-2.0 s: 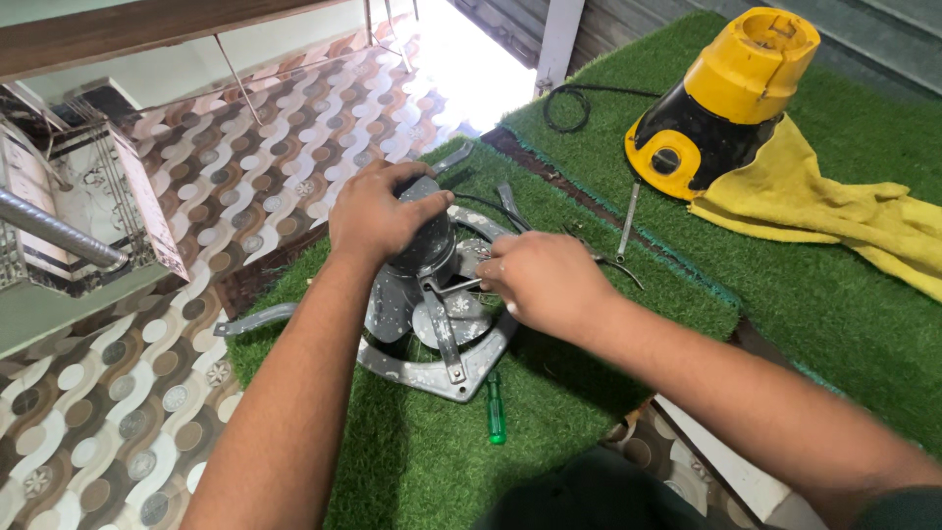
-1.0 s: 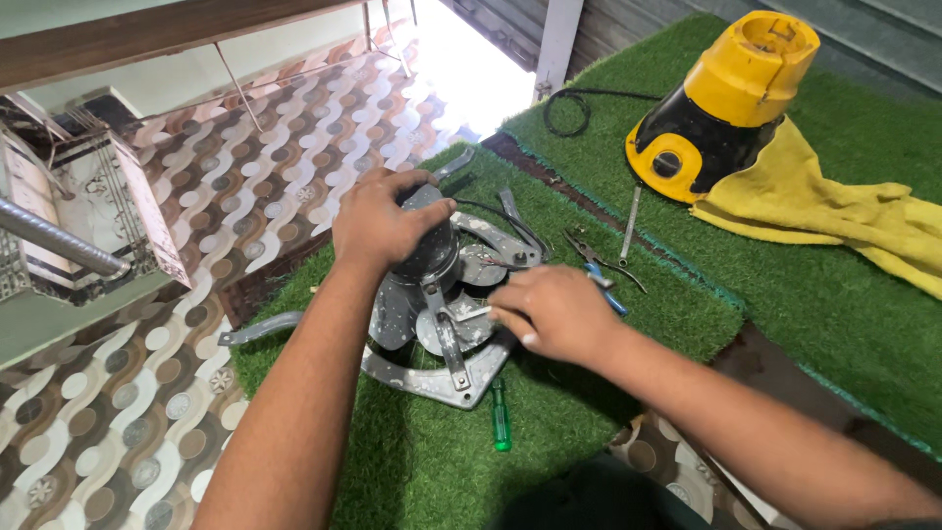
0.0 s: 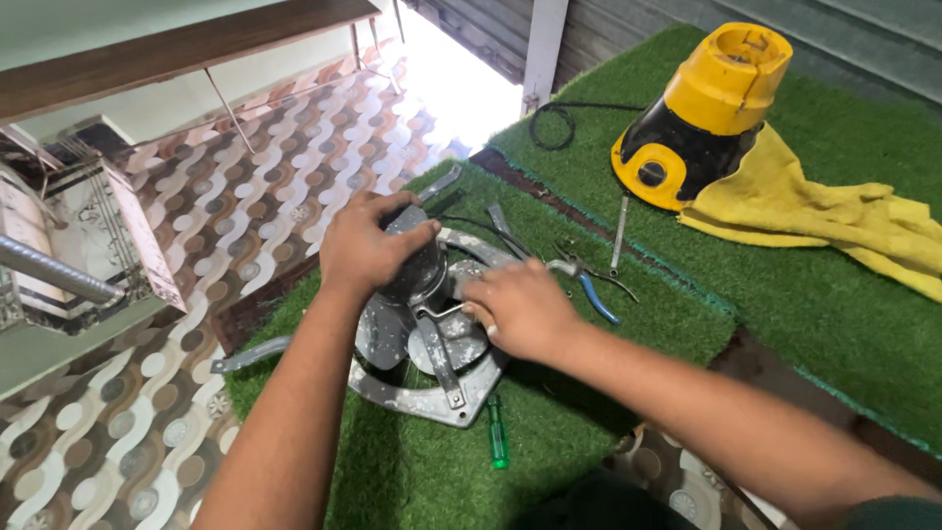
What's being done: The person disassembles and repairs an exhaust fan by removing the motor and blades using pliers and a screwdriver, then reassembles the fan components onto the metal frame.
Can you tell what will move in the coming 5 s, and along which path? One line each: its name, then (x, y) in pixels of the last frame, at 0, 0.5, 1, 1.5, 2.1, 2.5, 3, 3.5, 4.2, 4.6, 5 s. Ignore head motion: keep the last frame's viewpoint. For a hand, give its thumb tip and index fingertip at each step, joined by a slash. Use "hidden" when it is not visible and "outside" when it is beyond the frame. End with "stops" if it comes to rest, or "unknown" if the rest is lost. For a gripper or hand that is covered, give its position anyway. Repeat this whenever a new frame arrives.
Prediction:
grey metal exhaust fan: (424, 314) (421, 315) (420, 315) (392, 335) (414, 315) (416, 314) stops
offset ring spanner: (493, 291) (488, 320) (490, 261) (436, 237) (488, 233) (494, 258) (493, 305) (490, 246) (486, 250) (503, 268) (540, 342)
left hand: (433, 228)/(408, 202) (432, 228)/(406, 202) (433, 226)/(406, 199) (427, 222)/(409, 196) (432, 227)/(407, 200) (433, 227)/(408, 199) (435, 227)/(407, 197) (434, 230)/(405, 201) (436, 233)/(411, 201) (439, 234)/(415, 200) (445, 238)/(390, 187)
right hand: (468, 312)/(474, 307) (465, 335)/(466, 327) (450, 312)/(468, 304) (415, 305)/(429, 304) (450, 297)/(461, 300) (457, 306)/(457, 299) (460, 312)/(462, 304) (452, 308)/(454, 309) (458, 305)/(459, 298) (458, 308)/(465, 295) (519, 346)/(526, 340)

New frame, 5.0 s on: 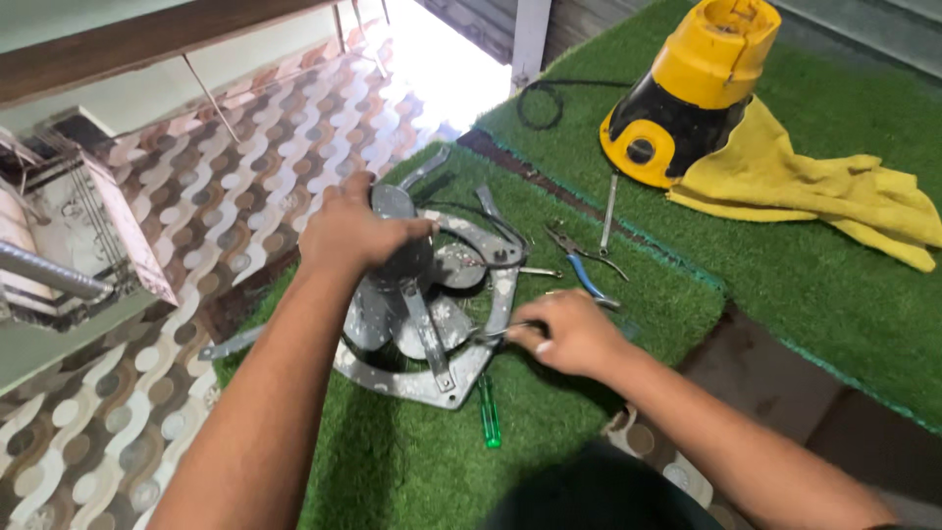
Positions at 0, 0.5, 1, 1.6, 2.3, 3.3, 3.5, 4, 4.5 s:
grey metal exhaust fan: (411, 299) (411, 294) (411, 294) (403, 297) (403, 300) (388, 287) stops
offset ring spanner: (530, 324) (591, 345) (580, 346) stops
curved grey metal bracket: (492, 211) (492, 211) (492, 211) (520, 208) (554, 261) (528, 278) (509, 276) (494, 272) (474, 263)
left hand: (432, 220)/(374, 168) (415, 250)/(363, 181) (413, 256)/(363, 182) (406, 250)/(360, 179) (411, 245)/(361, 178) (501, 287)/(497, 294) (484, 277)/(481, 282) (471, 266)/(470, 272) (460, 259)/(455, 257)
right hand: (509, 328)/(515, 323) (563, 358)/(559, 343) (542, 262)/(541, 245) (535, 223)/(538, 219) (563, 263)/(559, 243) (522, 262)/(507, 249) (524, 259)/(514, 249) (526, 253)/(521, 246) (533, 260)/(525, 254)

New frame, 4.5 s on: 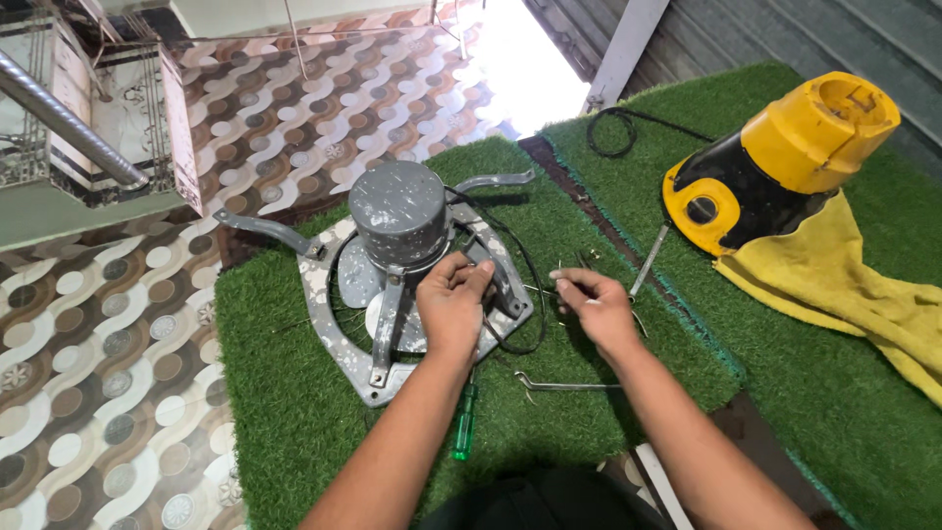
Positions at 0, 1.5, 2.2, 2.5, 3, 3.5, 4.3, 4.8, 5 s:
curved grey metal bracket: (499, 278) (502, 281) (484, 267) (490, 259) (485, 267) (485, 271) (487, 264) (495, 321) (504, 329)
small metal bolt: (559, 269) (542, 320) hidden hidden hidden hidden hidden (520, 297) (532, 288)
left hand: (488, 264)/(483, 260) (481, 253)/(480, 262) (517, 309)/(505, 293) (510, 293)/(493, 281) (502, 300)/(496, 295) (503, 302)/(493, 296) (507, 297)/(496, 286) (486, 290)/(486, 285) (496, 296)/(489, 284)
right hand: (560, 286)/(554, 277) (558, 318)/(546, 310) (496, 250)/(489, 258) (488, 238)/(486, 244) (487, 257)/(486, 270) (486, 259)/(478, 268) (492, 252)/(486, 262) (533, 303)/(513, 282) (541, 290)/(527, 267)

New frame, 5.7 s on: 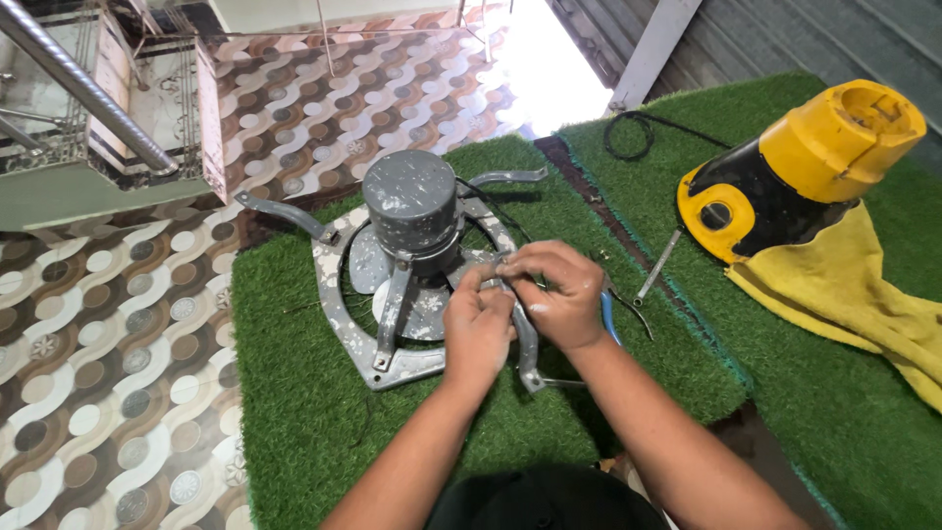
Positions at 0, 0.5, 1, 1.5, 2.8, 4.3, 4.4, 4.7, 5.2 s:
curved grey metal bracket: (525, 336) (510, 342) (498, 334) (509, 290) (492, 278) stops
small metal bolt: (499, 272) (492, 280) (491, 273) (499, 247) (476, 230) (469, 228) stops
left hand: (507, 293)/(506, 272) (494, 289)/(489, 273) (490, 282)/(489, 279) (493, 258)/(500, 257) (480, 262)/(483, 245) (483, 262)/(475, 241) (483, 262)/(475, 240) (484, 259)/(474, 236) (482, 245)/(488, 233)
right hand: (513, 275)/(512, 268) (508, 292)/(499, 284) (508, 286)/(501, 265) (510, 254)/(513, 250) (483, 235)/(485, 225) (480, 229)/(479, 220) (479, 229)/(479, 221) (478, 226)/(480, 221) (481, 224)/(483, 214)

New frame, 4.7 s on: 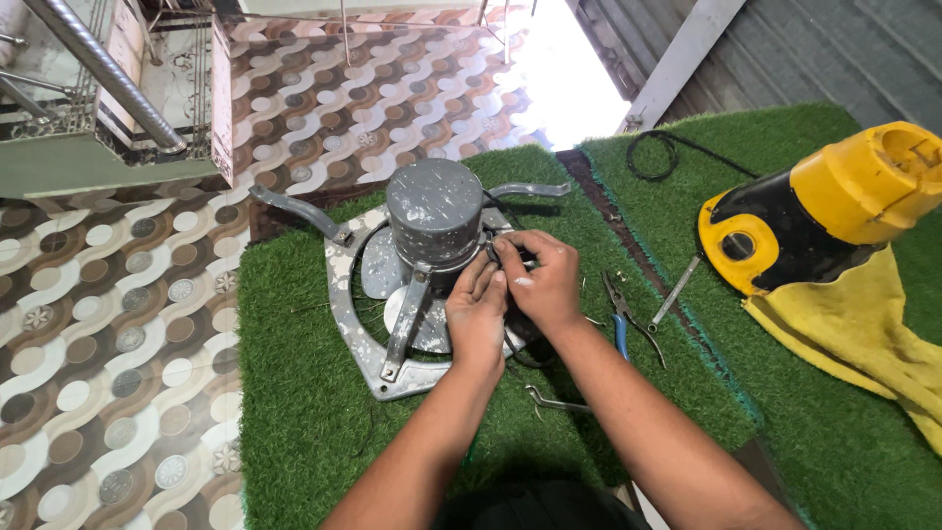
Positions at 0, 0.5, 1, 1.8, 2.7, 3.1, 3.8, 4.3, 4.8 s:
grey metal exhaust fan: (433, 265) (433, 265) (433, 265) (433, 265) (435, 281) stops
curved grey metal bracket: (506, 293) (509, 292) (508, 289) (508, 294) (514, 290) (531, 318) stops
left hand: (502, 275)/(492, 251) (500, 260)/(506, 248) (493, 257)/(502, 249) (499, 257)/(508, 245) (495, 217)/(457, 155) (496, 206)/(457, 160) stops

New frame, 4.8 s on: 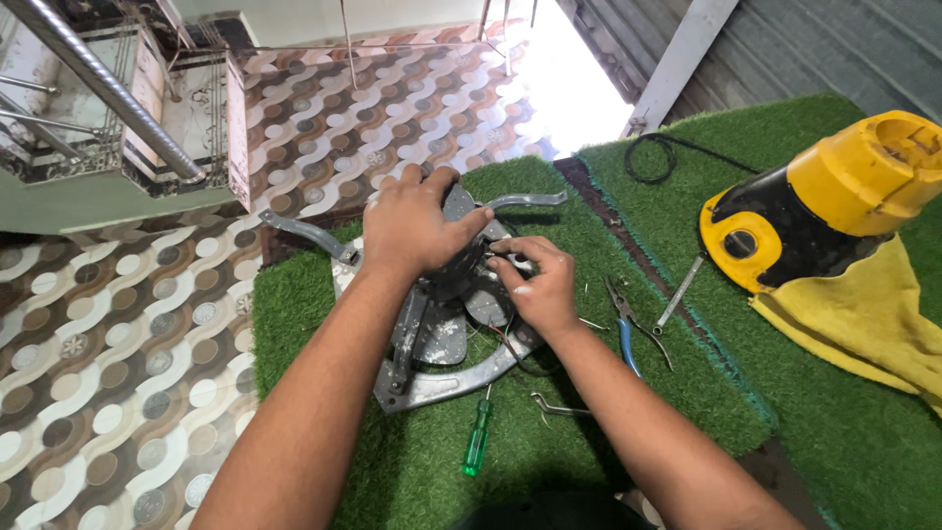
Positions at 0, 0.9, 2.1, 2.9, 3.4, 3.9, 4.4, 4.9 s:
grey metal exhaust fan: (437, 296) (435, 293) (436, 290) (435, 291) (424, 272) stops
curved grey metal bracket: (517, 330) (517, 330) (517, 330) (517, 330) (511, 289) (510, 283) (503, 282) (501, 282)
left hand: (486, 216)/(449, 179) (486, 215)/(448, 178) (485, 213)/(449, 177) (485, 214)/(448, 177) (529, 317)/(517, 313) (509, 282)/(513, 289) (508, 278)/(508, 272) (503, 280)/(506, 278)

